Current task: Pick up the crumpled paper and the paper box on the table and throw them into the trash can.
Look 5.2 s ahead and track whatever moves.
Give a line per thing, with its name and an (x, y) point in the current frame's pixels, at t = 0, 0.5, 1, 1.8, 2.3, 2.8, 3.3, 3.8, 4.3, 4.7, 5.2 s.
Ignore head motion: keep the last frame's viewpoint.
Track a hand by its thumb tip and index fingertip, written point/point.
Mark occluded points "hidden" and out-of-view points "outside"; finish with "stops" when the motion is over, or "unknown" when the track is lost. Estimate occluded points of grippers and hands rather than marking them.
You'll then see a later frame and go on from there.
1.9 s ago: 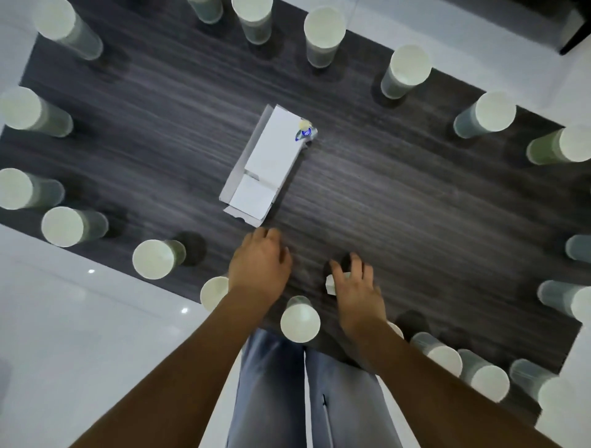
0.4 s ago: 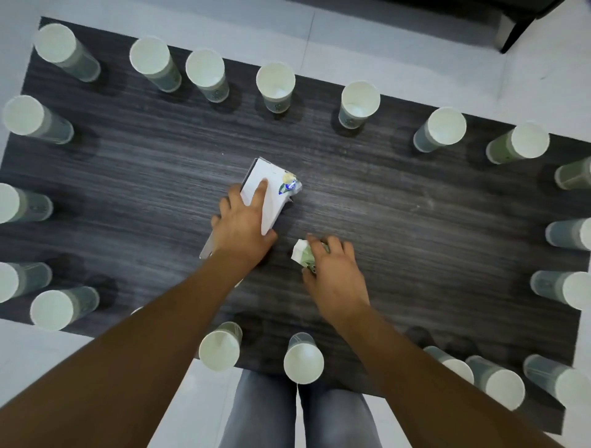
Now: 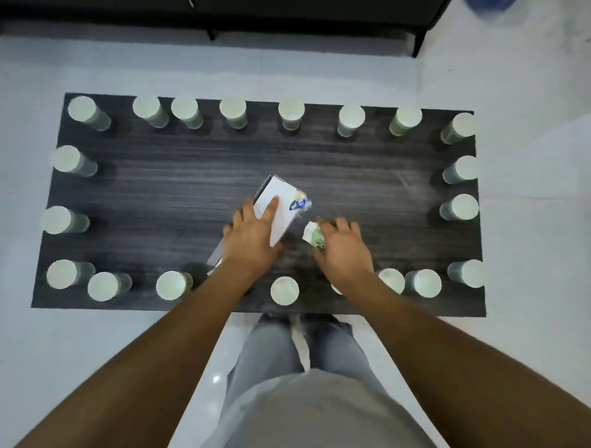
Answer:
white paper box: (265, 220) (364, 359) outside outside outside outside outside outside outside outside outside
crumpled green and white paper: (315, 236) (419, 402) outside outside outside outside outside outside hidden hidden hidden
left hand: (281, 243)/(272, 194) (364, 394)/(389, 329) outside outside outside outside outside outside outside outside outside
right hand: (316, 245)/(321, 215) (413, 414)/(441, 377) outside outside outside outside outside outside outside outside outside

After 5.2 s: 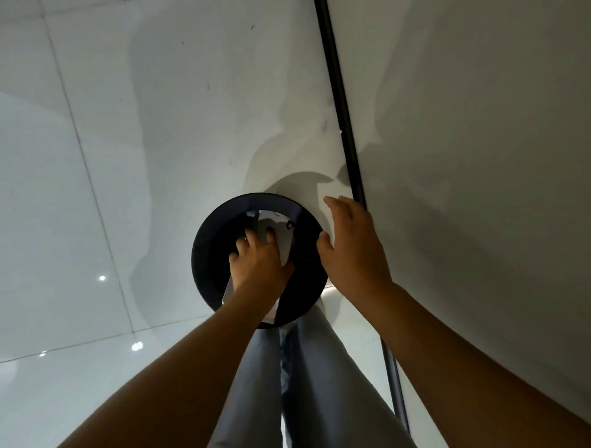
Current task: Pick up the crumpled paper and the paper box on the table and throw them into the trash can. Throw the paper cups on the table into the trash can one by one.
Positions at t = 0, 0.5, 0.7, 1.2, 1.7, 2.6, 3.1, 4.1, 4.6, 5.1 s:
left hand: (293, 258)/(268, 223) (277, 281)/(249, 241) (218, 369)/(186, 293) unknown
right hand: (320, 228)/(325, 195) (304, 263)/(311, 216) (280, 337)/(285, 247) unknown

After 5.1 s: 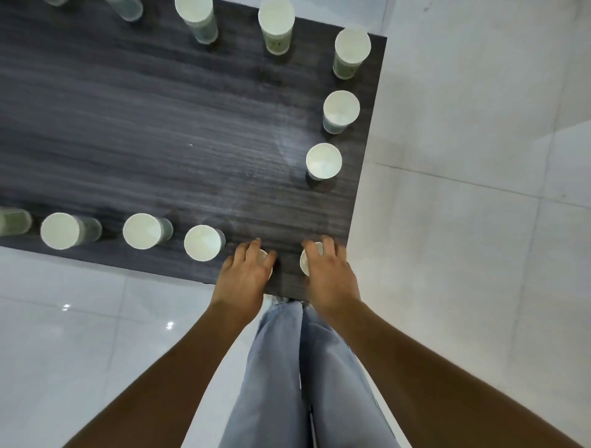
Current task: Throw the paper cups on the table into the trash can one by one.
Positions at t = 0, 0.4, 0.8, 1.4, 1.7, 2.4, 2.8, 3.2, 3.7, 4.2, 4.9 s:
paper cup: (312, 260) (334, 284) (373, 413) outside outside outside outside outside outside outside outside
paper cup: (262, 263) (286, 275) (313, 383) outside outside outside outside outside outside outside outside
left hand: (259, 280)/(273, 246) (275, 293)/(304, 248) (302, 397)/(347, 348) outside outside outside outside outside outside outside outside
right hand: (304, 275)/(305, 238) (325, 308)/(335, 261) outside/(403, 395) outside outside outside outside outside outside outside outside

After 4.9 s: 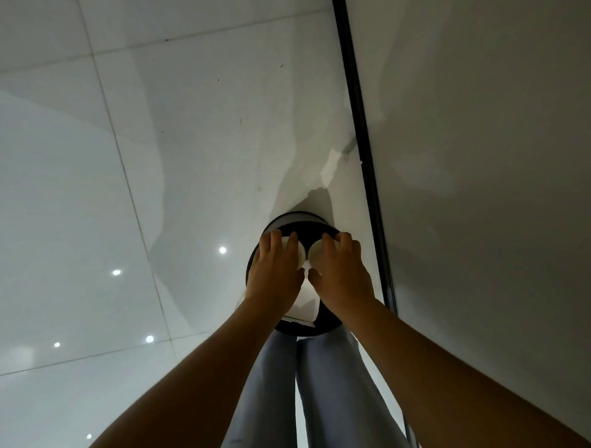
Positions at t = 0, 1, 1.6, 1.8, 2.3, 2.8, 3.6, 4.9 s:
left hand: (306, 266)/(293, 228) outside unknown
right hand: (306, 264)/(322, 229) outside unknown

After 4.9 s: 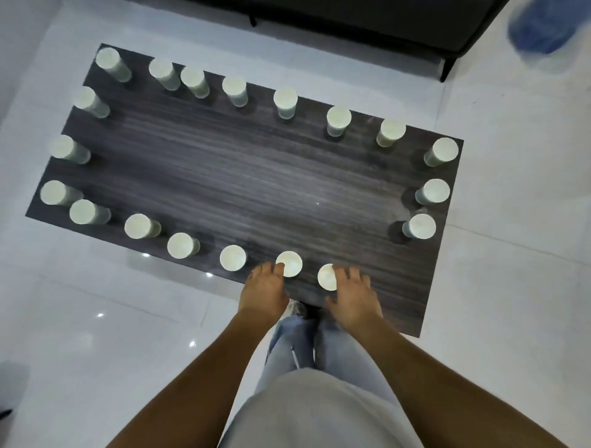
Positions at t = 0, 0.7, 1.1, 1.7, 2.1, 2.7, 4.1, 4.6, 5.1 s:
paper cup: (329, 277) (327, 282) (344, 276) (395, 345) outside outside outside outside outside
paper cup: (289, 264) (295, 267) (307, 272) (355, 313) (428, 433) outside outside outside outside
left hand: (283, 285)/(281, 259) (294, 279)/(302, 254) (307, 283)/(316, 257) (353, 331)/(376, 304) outside/(458, 439) outside outside outside outside
right hand: (330, 295)/(334, 264) (318, 288)/(325, 262) (337, 283)/(342, 254) (384, 354)/(410, 321) outside outside outside outside outside

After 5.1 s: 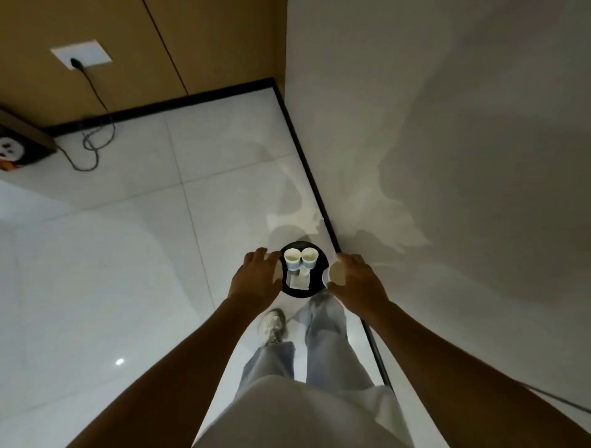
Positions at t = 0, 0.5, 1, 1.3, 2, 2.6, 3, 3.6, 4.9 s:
paper cup: (333, 276) (323, 246) (311, 246) (307, 252) (310, 256) (310, 256) (310, 256) hidden hidden
paper cup: (275, 272) (290, 248) (293, 246) (294, 255) (295, 257) (295, 257) (295, 257) hidden hidden
left hand: (281, 275)/(278, 248) (296, 249)/(287, 232) (298, 250)/(293, 234) (299, 257)/(294, 242) (284, 258)/(278, 241) (249, 329)/(228, 315) outside outside unknown
right hand: (328, 282)/(337, 253) (320, 250)/(324, 231) (307, 248)/(311, 233) (305, 255)/(307, 239) (300, 257)/(301, 239) (265, 310)/(247, 289) outside outside unknown

